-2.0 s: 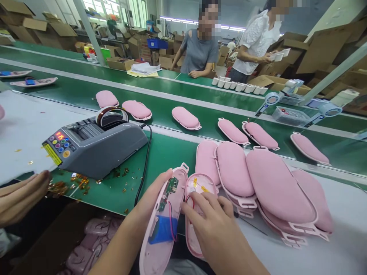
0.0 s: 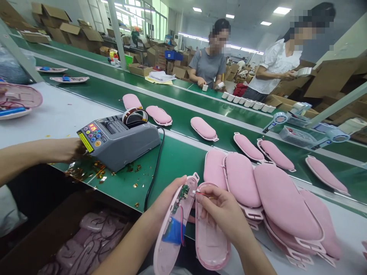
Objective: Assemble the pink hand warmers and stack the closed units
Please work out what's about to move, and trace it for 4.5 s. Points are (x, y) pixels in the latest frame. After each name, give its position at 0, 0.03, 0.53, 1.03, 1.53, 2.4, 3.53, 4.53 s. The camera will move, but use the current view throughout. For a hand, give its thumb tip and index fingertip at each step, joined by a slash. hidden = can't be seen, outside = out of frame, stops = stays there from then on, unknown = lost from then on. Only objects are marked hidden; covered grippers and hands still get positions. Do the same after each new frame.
pink hand warmer: (190, 225) (190, 225) (189, 224) (193, 224) (197, 223) (198, 227) (204, 227) (198, 205)
left hand: (188, 177)/(206, 193) (188, 177)/(205, 193) (186, 178)/(199, 188) (191, 180)/(197, 189) (194, 178)/(199, 191) (193, 181)/(198, 191) (200, 182)/(203, 180) (183, 210)/(187, 190)
right hand: (196, 194)/(197, 197) (197, 193)/(196, 197) (201, 194)/(195, 197) (196, 201)/(196, 207) (198, 202)/(198, 206) (198, 206)/(202, 211) (204, 200)/(208, 211) (223, 210)/(218, 192)

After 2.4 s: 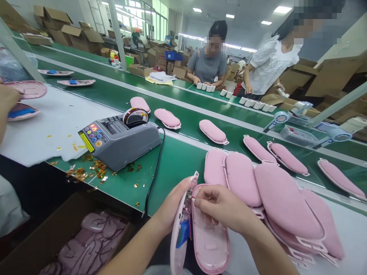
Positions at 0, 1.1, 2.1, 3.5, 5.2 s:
pink hand warmer: (198, 225) (204, 226) (199, 204) (195, 207) (197, 204)
left hand: (193, 180)/(198, 190) (201, 182)/(203, 179) (183, 209)/(188, 190) (185, 197)/(188, 203) (190, 183)/(195, 172)
right hand: (199, 205)/(202, 210) (205, 200)/(209, 210) (223, 209)/(219, 191) (216, 206)/(211, 190) (208, 214)/(214, 193)

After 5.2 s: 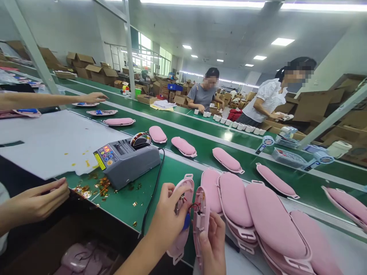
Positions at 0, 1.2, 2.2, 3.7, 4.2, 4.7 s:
pink hand warmer: (192, 220) (186, 208) (186, 222) hidden hidden (195, 256)
left hand: (186, 199)/(190, 189) (186, 197)/(184, 185) (195, 219)/(191, 184) unknown
right hand: (201, 230)/(207, 209) (195, 204)/(197, 194) (197, 223)/(198, 204) unknown

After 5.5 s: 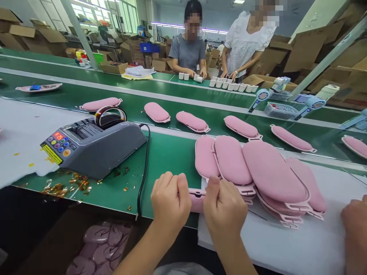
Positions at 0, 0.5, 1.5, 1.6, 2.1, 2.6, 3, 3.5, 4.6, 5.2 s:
pink hand warmer: (197, 200) (197, 195) (198, 195) (199, 193) (201, 191) (200, 188) (199, 192) (215, 95) (227, 116) (239, 120)
pink hand warmer: (192, 122) (192, 122) (192, 122) (192, 122) (192, 122) (192, 122) (192, 122) (192, 122) (211, 123) (184, 127)
left hand: (180, 178)/(182, 200) (184, 171)/(184, 193) (182, 194)/(186, 185) (181, 191)/(187, 184) (183, 189)/(187, 178) (187, 184)/(193, 177) (188, 194)/(192, 182) (212, 95)/(216, 90) (208, 112)/(202, 114) unknown
right hand: (212, 179)/(207, 199) (217, 172)/(207, 192) (207, 195)/(209, 190) (207, 192)/(207, 186) (205, 189)/(204, 181) (209, 184)/(204, 178) (207, 196)/(205, 183) (230, 92)/(221, 98) (220, 110)/(222, 109) (208, 131)/(230, 89)

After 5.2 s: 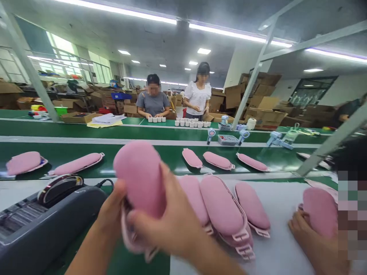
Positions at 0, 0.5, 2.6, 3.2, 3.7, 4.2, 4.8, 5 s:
pink hand warmer: (140, 191) (147, 272) outside outside outside outside stops
right hand: (155, 197)/(169, 160) (286, 236)/(265, 220) (194, 272)/(200, 253) (165, 268)/(143, 274) (151, 248)/(143, 254) (152, 248)/(144, 257) (142, 255)/(137, 271) (144, 254)/(142, 267)

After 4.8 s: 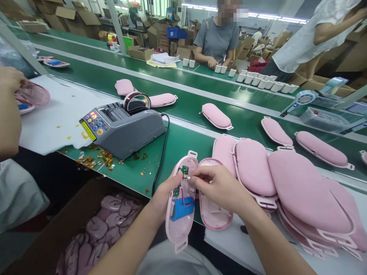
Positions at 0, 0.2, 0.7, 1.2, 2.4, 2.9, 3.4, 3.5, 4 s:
pink hand warmer: (197, 199) (197, 198) (198, 200) (196, 201) (200, 203) (200, 203) (199, 198) (197, 201) (203, 189)
left hand: (187, 171)/(197, 164) (187, 173)/(194, 158) (183, 165)/(193, 160) (184, 165)/(194, 158) (182, 168)/(194, 159) (187, 163)/(198, 160) (189, 184)/(177, 157) (187, 179)/(178, 158) (192, 171)/(185, 148)
right hand: (197, 180)/(192, 189) (198, 180)/(196, 188) (200, 180)/(193, 172) (200, 170)/(198, 169) (203, 181)/(205, 187) (206, 181)/(203, 173) (227, 212)/(229, 194) (221, 214)/(222, 198) (214, 202)/(220, 192)

